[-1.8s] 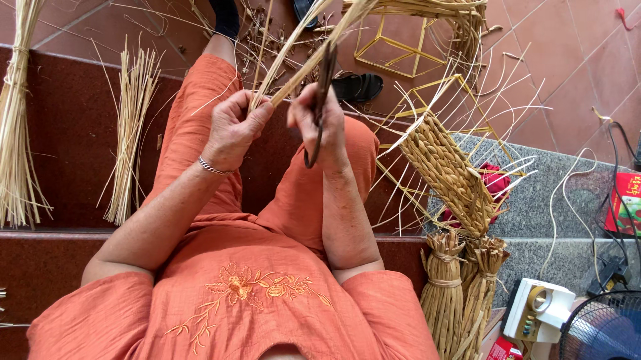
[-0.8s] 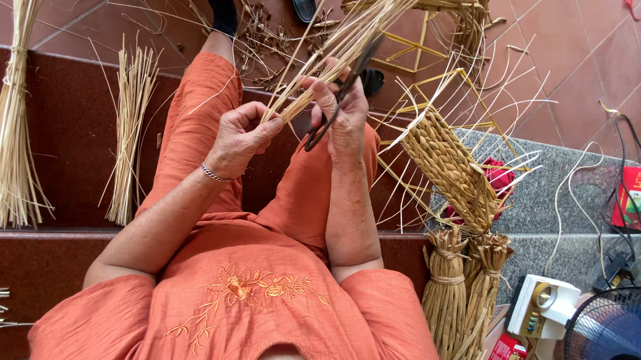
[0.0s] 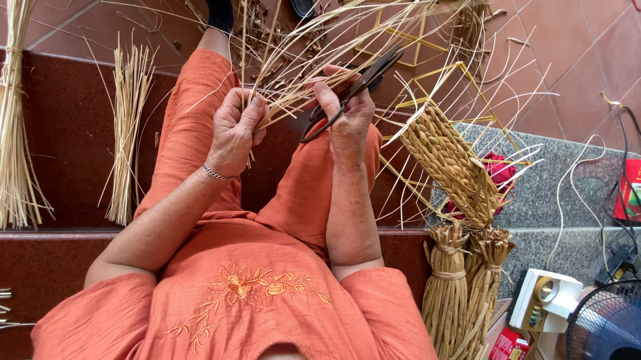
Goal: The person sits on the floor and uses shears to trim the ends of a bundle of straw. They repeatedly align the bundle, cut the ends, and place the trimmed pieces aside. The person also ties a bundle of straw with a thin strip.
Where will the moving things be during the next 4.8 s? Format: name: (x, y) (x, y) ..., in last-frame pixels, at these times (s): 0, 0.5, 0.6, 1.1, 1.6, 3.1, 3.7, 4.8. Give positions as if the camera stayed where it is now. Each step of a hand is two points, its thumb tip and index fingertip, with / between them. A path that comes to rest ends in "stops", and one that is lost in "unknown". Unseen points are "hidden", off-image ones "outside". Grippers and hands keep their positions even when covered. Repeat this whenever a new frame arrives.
dark metal shears: (353, 92) (359, 90) (365, 90) (378, 92) (389, 97) (398, 109) (392, 111) (414, 122)
loose bundle of thin straw strips: (329, 62) (339, 57) (340, 59) (348, 78) (352, 92) (369, 104) (361, 111) (371, 108)
left hand: (257, 99)/(260, 104) (268, 113)/(268, 111) (267, 117)/(267, 117) (263, 136)/(267, 134) (245, 152)/(251, 150) (236, 137)/(244, 127) (284, 128)/(288, 131) (327, 115)/(323, 110)
right hand: (320, 87)/(328, 72) (333, 83)/(340, 61) (342, 80)/(345, 59) (369, 80)/(364, 53) (382, 90)/(373, 57) (378, 92)/(379, 91) (370, 99)/(370, 98) (399, 99)/(401, 102)

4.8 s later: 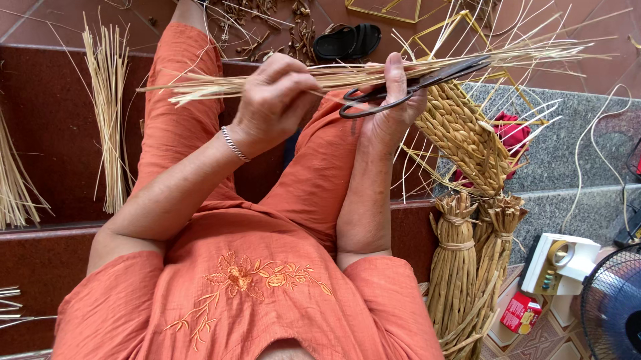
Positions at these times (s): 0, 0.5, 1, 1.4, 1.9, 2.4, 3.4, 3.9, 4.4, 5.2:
dark metal shears: (415, 86) (441, 104) (450, 109) (443, 106) (452, 114) (467, 131) (465, 126) (466, 127) (464, 123) (467, 130)
loose bundle of thin straw strips: (366, 75) (366, 81) (385, 85) (401, 91) (390, 96) (385, 69) (379, 67) (384, 69) (378, 68) (383, 72)
left hand: (316, 88)/(311, 83) (46, 17)/(65, 24) (224, 65)/(209, 44) (279, 92)/(290, 93) (256, 86)/(256, 90) (226, 42)/(224, 47) (243, 53)/(240, 62) (266, 87)/(234, 58) (286, 48)/(293, 47) (249, 79)/(234, 36)
right hand: (396, 61)/(399, 65) (433, 75)/(428, 81) (446, 81)/(439, 86) (439, 78)/(432, 82) (451, 87)/(445, 91) (485, 104)/(471, 108) (481, 100)/(468, 101) (484, 103)/(473, 105) (480, 97)/(469, 98) (486, 104)/(472, 108)

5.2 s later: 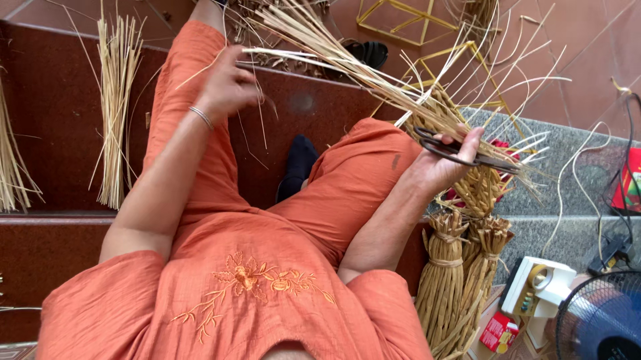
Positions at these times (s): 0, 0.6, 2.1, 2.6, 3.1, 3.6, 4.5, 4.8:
dark metal shears: (466, 155) (466, 151) (437, 126) (406, 100) (381, 86) (374, 81) (372, 80) (365, 78)
loose bundle of thin straw strips: (391, 92) (392, 86) (376, 101) (319, 56) (324, 45) (325, 45) (296, 35) (284, 28)
left hand: (258, 85)/(248, 41) (256, 59)/(261, 64) (292, 103)/(293, 78) (270, 96)/(271, 98) (270, 96)/(267, 95) (267, 95)/(261, 90) (253, 83)/(258, 88) (247, 85)/(252, 86)
right hand: (485, 133)/(472, 135) (486, 128)/(473, 132) (437, 97)/(426, 98) (392, 81)/(386, 66) (345, 75)/(352, 67) (339, 72)/(346, 61) (328, 67)/(333, 59) (324, 66)/(327, 67)

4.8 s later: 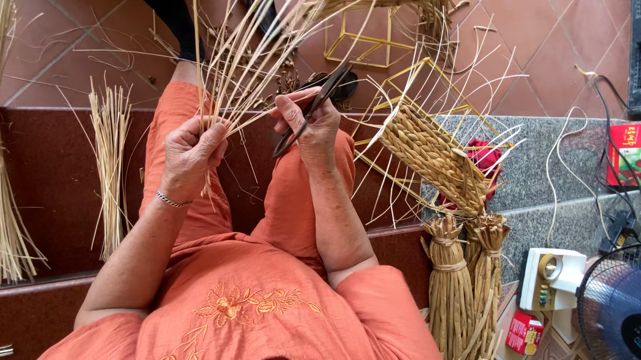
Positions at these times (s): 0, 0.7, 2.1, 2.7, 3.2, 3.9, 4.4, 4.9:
dark metal shears: (314, 106) (308, 94) (411, 138) stops
loose bundle of thin straw strips: (245, 75) (190, 68) (231, 77) (202, 69) (196, 74) (142, 88) (230, 87) (216, 77)
left hand: (220, 128)/(225, 129) (184, 118)/(187, 123) (217, 137)/(216, 135) (204, 117)/(204, 112) (206, 108)/(207, 108) (161, 98)/(163, 104) (238, 136)/(234, 132) (229, 131)/(225, 130)
right hand: (283, 101)/(287, 101) (300, 86)/(307, 60) (358, 104)/(356, 96) (244, 90)/(242, 81) (261, 80)/(260, 82) (329, 69)/(338, 63) (271, 92)/(269, 81) (276, 92)/(274, 85)

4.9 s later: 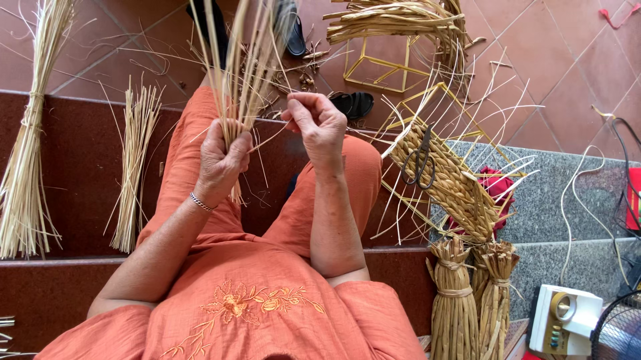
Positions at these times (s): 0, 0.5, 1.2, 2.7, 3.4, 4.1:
loose bundle of thin straw strips: (240, 85) (214, 77) (144, 88) (247, 101) (251, 97) (259, 93)
left hand: (247, 135)/(242, 134) (232, 123)/(226, 120) (160, 98)/(160, 105) (247, 141)/(248, 138) (252, 144)/(251, 138) (259, 150)/(257, 141)
right hand: (294, 102)/(293, 96) (312, 103)/(315, 95) (401, 96)/(401, 95) (315, 93)/(311, 87) (292, 99)/(293, 91) (284, 102)/(294, 82)

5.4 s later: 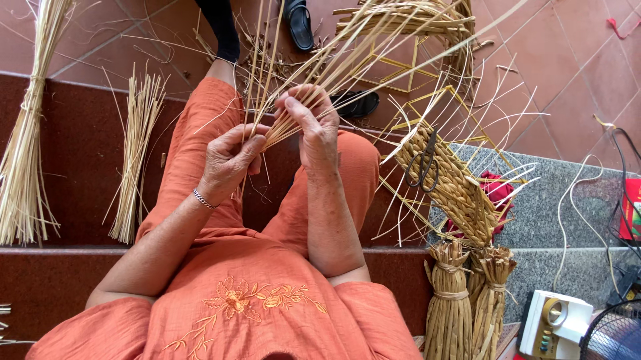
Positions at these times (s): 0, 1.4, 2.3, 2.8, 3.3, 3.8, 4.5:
loose bundle of thin straw strips: (295, 90) (311, 94) (340, 105) (346, 103) (352, 102) (351, 106) (366, 118)
left hand: (262, 140)/(268, 131) (260, 140)/(267, 129) (214, 133)/(247, 136) (208, 118)/(235, 113) (241, 162)/(222, 131) (250, 160)/(261, 158) (201, 164)/(209, 167)
right hand: (292, 100)/(293, 91) (300, 90)/(293, 77) (359, 81)/(357, 69) (368, 81)/(375, 66) (385, 85)/(390, 71) (391, 87)/(392, 73) (401, 90)/(399, 75)

